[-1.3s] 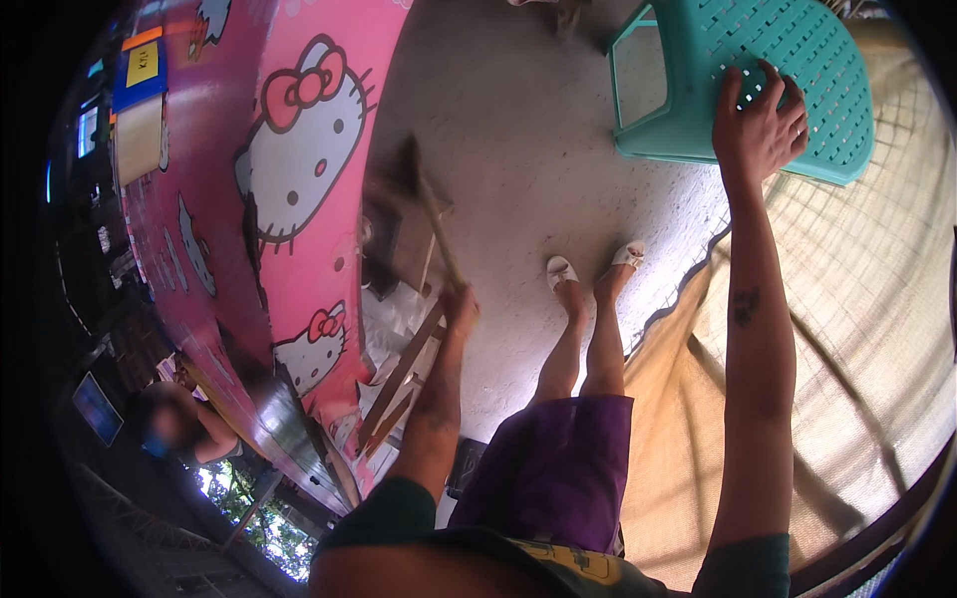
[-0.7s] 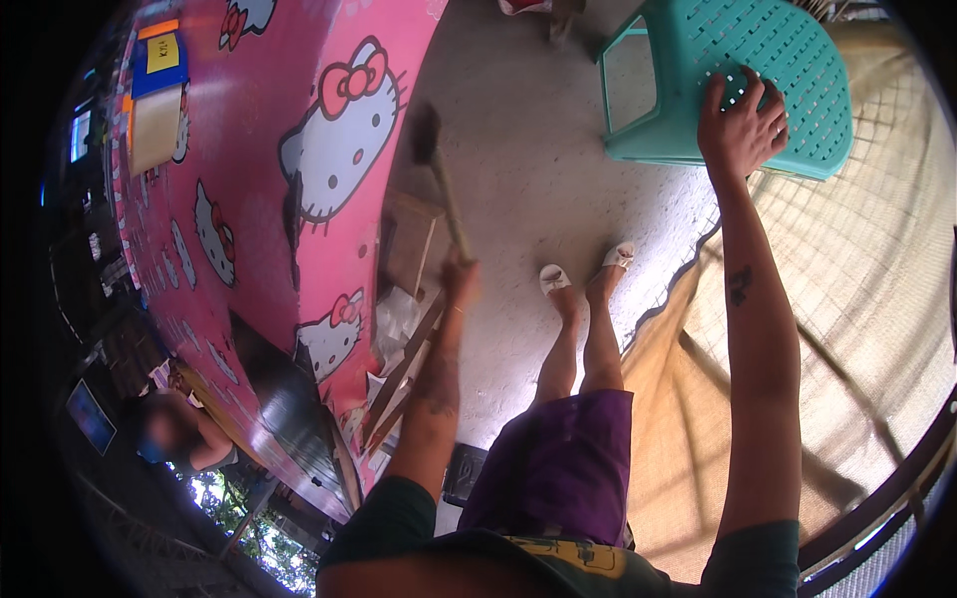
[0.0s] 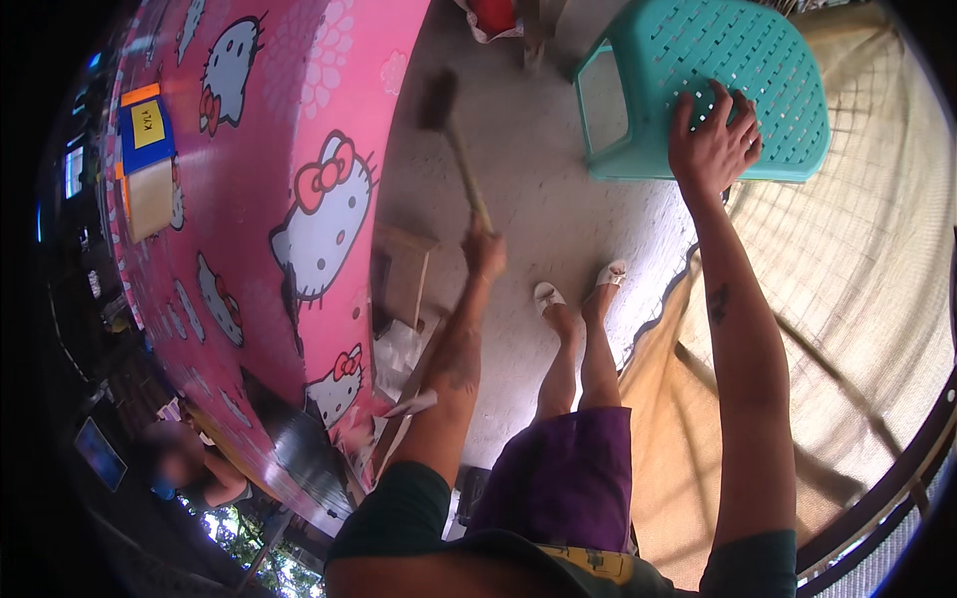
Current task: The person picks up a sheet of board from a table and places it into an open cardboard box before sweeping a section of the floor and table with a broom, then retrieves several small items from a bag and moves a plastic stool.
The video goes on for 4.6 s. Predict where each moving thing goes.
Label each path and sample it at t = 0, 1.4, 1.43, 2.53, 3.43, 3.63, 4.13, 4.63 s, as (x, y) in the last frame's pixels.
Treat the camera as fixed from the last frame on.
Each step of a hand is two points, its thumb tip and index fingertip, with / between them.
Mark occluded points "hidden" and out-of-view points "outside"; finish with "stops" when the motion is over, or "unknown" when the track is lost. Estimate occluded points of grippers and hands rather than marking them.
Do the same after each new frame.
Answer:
soft grass broom: (462, 161) (398, 272) (408, 266) (467, 332) (466, 323) (414, 240) (533, 305) (464, 320)
left hand: (473, 239)/(458, 220) (432, 316)/(424, 301) (447, 320)/(438, 304) (474, 448)/(455, 417) (437, 437)/(427, 404) (433, 321)/(423, 299) (490, 412)/(491, 375) (482, 440)/(458, 408)
right hand: (675, 89)/(707, 73) (678, 89)/(712, 74) (680, 90)/(714, 75) (700, 100)/(730, 85) (695, 94)/(727, 80) (699, 99)/(728, 86) (696, 100)/(726, 87) (697, 117)/(730, 99)

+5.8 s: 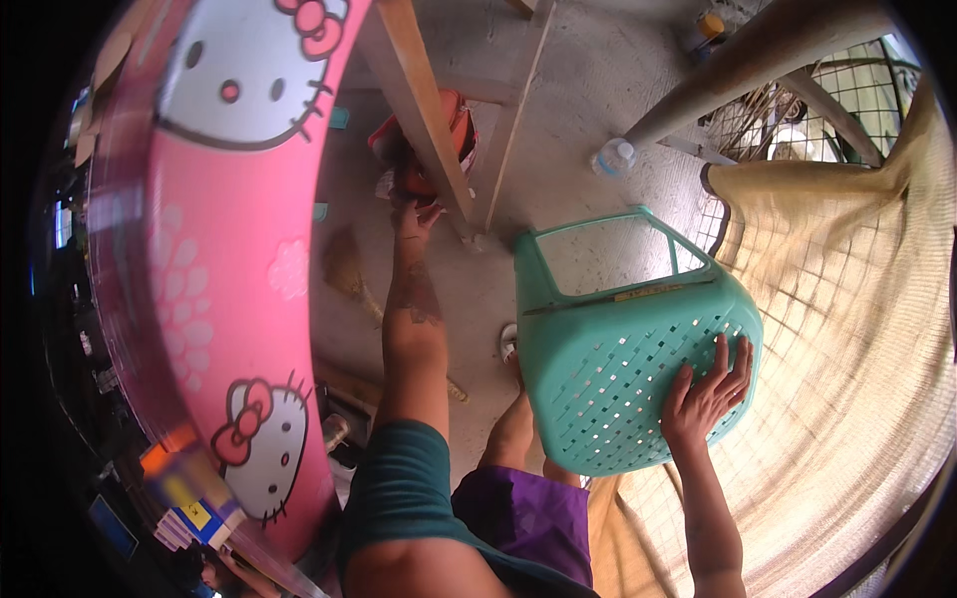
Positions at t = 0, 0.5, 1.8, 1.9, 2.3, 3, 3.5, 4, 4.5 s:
red and white paper bag: (419, 157) (428, 223) outside hidden hidden hidden hidden hidden hidden
brown leather handbag: (411, 147) (424, 182) outside outside outside hidden hidden outside hidden
left hand: (429, 196)/(433, 194) (398, 221)/(396, 218) outside outside outside/(479, 583) unknown
right hand: (691, 368)/(731, 338) (693, 363)/(732, 334) (586, 561)/(569, 539) (612, 581)/(604, 551) (755, 591)/(753, 553) outside/(787, 562) outside/(803, 580) outside outside/(519, 566)

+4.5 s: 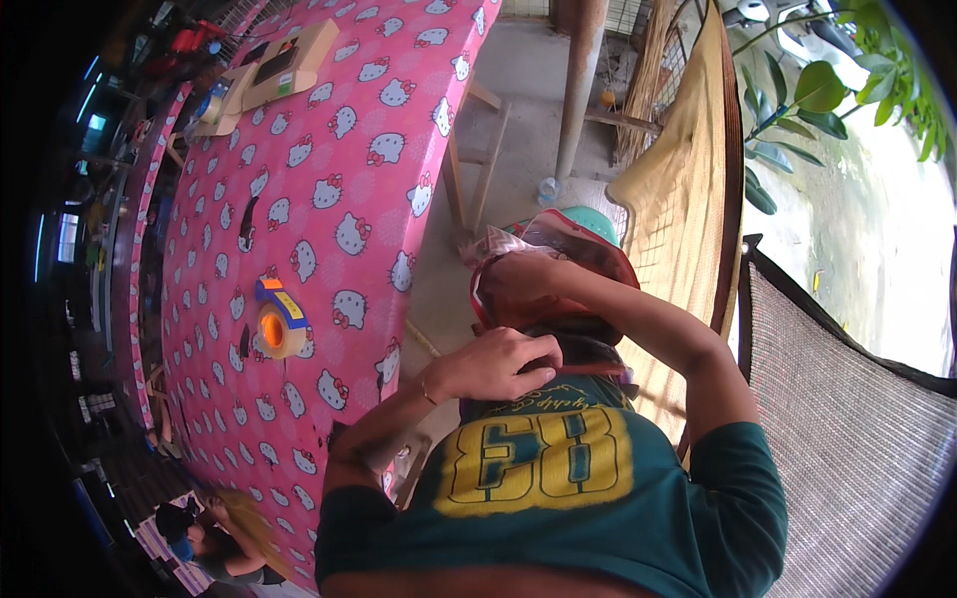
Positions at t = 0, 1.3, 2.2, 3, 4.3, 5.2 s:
brown leather handbag: (565, 329) (560, 328) (570, 321) (570, 321) (555, 310) (564, 309)
small bottle with blue cap: hidden (489, 268) (553, 256) (541, 249) (581, 307) (530, 293)
left hand: (550, 374)/(553, 365) (534, 355)/(537, 342) (558, 287)/(545, 233) (567, 284)/(546, 223) (521, 334)/(521, 277) (528, 325)/(519, 255)
right hand: (506, 301)/(498, 289) (501, 274)/(505, 269) (556, 271)/(558, 235) (541, 274)/(519, 225) (596, 335)/(580, 302) (535, 311)/(521, 284)

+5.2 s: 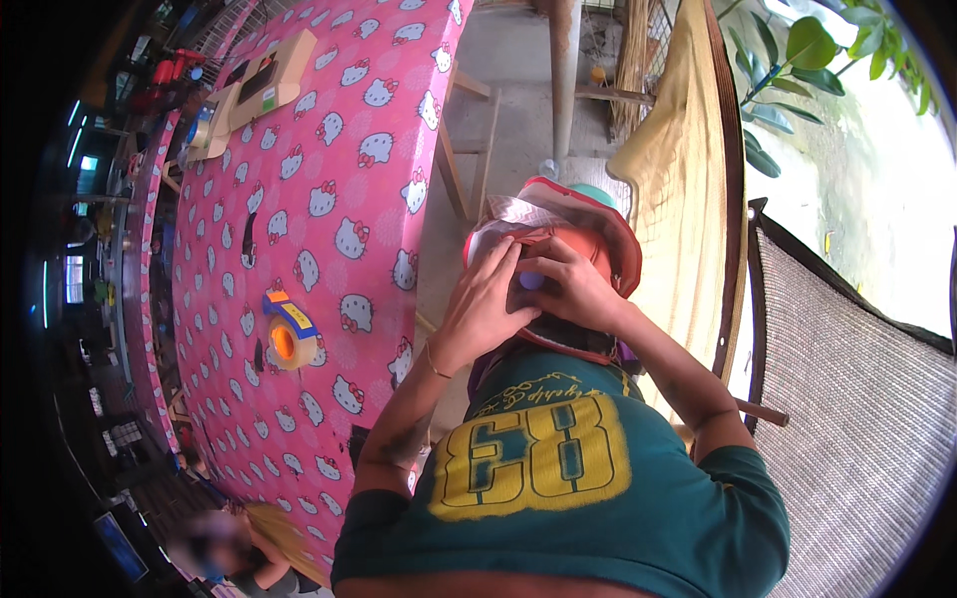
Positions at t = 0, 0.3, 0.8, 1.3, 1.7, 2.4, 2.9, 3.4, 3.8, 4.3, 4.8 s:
brown leather handbag: (568, 292) (571, 294) (562, 288) (562, 277) (559, 274) (567, 284) (567, 284) (567, 284) (567, 284) (567, 284) (555, 280)
pale patterned ribbon: (520, 211) (520, 211) (520, 211) (520, 211) (520, 211) (507, 216) (427, 246) (520, 265) (564, 239) (550, 233) (521, 222)
left hand: (533, 311)/(517, 241) (537, 311)/(520, 239) (532, 348)/(529, 284) (515, 273)/(507, 263) (531, 303)/(504, 278) (474, 288)/(473, 278) (456, 260)/(421, 218) (498, 228)/(507, 214) (522, 255)/(523, 238) (551, 267)/(559, 242) (494, 242)/(498, 225)
right hand: (539, 296)/(522, 270) (540, 283)/(533, 267) (593, 251)/(578, 232) (605, 271)/(601, 250) (594, 268)/(594, 251) (554, 226)/(553, 205) (526, 226)/(507, 199) (651, 180)/(587, 141) (600, 258)/(587, 229) (580, 244)/(571, 231) (568, 277)/(561, 249)

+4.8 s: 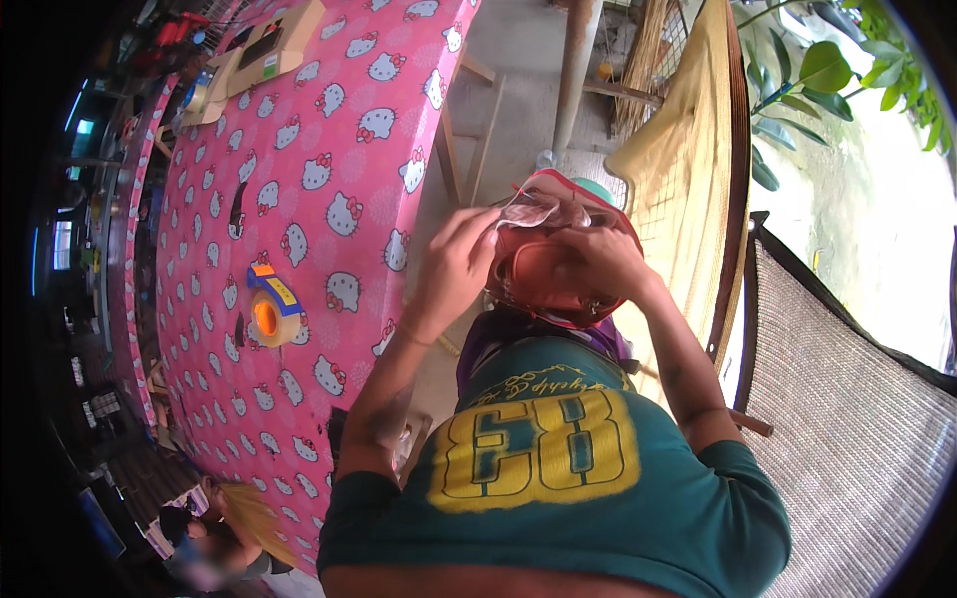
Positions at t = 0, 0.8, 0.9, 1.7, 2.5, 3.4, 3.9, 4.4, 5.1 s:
brown leather handbag: (550, 274) (552, 259) (550, 261) (567, 275) (563, 282) (574, 288) (561, 271) (564, 269) (561, 304)
left hand: (494, 230)/(499, 213) (588, 301)/(596, 293) (589, 301)/(598, 294) (557, 264)/(541, 250) (524, 318)/(513, 304) (618, 333)/(612, 316) (617, 327)/(622, 315) (623, 317)/(625, 312) (610, 257)/(595, 248)
right hand: (564, 271)/(559, 242) (562, 223)/(551, 210) (566, 222)/(552, 211) (587, 296)/(596, 273) (600, 322)/(606, 306) (616, 333)/(628, 318) (625, 317)/(629, 309) (608, 317)/(623, 311) (599, 289)/(621, 268)

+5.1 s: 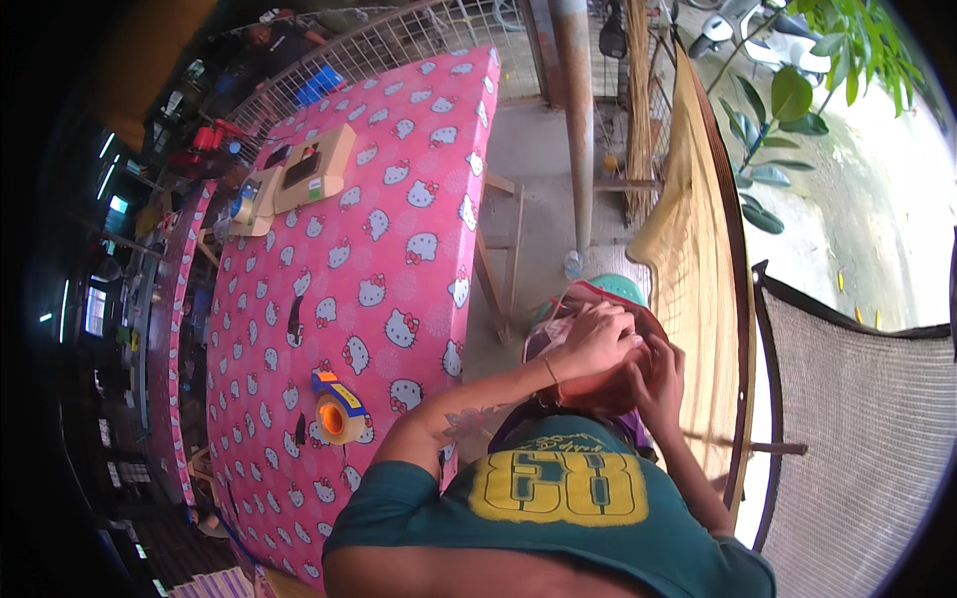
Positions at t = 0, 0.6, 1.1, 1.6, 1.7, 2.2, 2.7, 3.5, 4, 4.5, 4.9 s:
red and white paper bag: (598, 321) (598, 321) (604, 328) (615, 355) (609, 365) (584, 379) (575, 384) (590, 496) (649, 581) outside outside
brown leather handbag: (603, 386) (602, 365) (606, 373) (603, 385) (601, 386) (613, 343) (600, 338) (638, 423) (659, 543) outside outside
pale patterned ribbon: (549, 332) (549, 332) (581, 320) (591, 339) (585, 351) hidden hidden hidden hidden hidden hidden
left hand: (638, 338)/(625, 333) (550, 389)/(540, 385) (552, 329)/(532, 306) (572, 273)/(580, 247) (579, 293)/(587, 263) (588, 338)/(612, 306) (576, 314)/(593, 283) (644, 416)/(667, 373) (626, 552)/(688, 486) (649, 588)/(694, 580) outside
right hand: (633, 367)/(649, 346) (637, 347)/(647, 342) (651, 327)/(655, 316) (645, 404)/(630, 407) (629, 413)/(617, 415) (628, 392)/(639, 381) (617, 379)/(617, 368) (595, 426)/(643, 406) (642, 483)/(664, 462) (671, 591)/(675, 577) outside

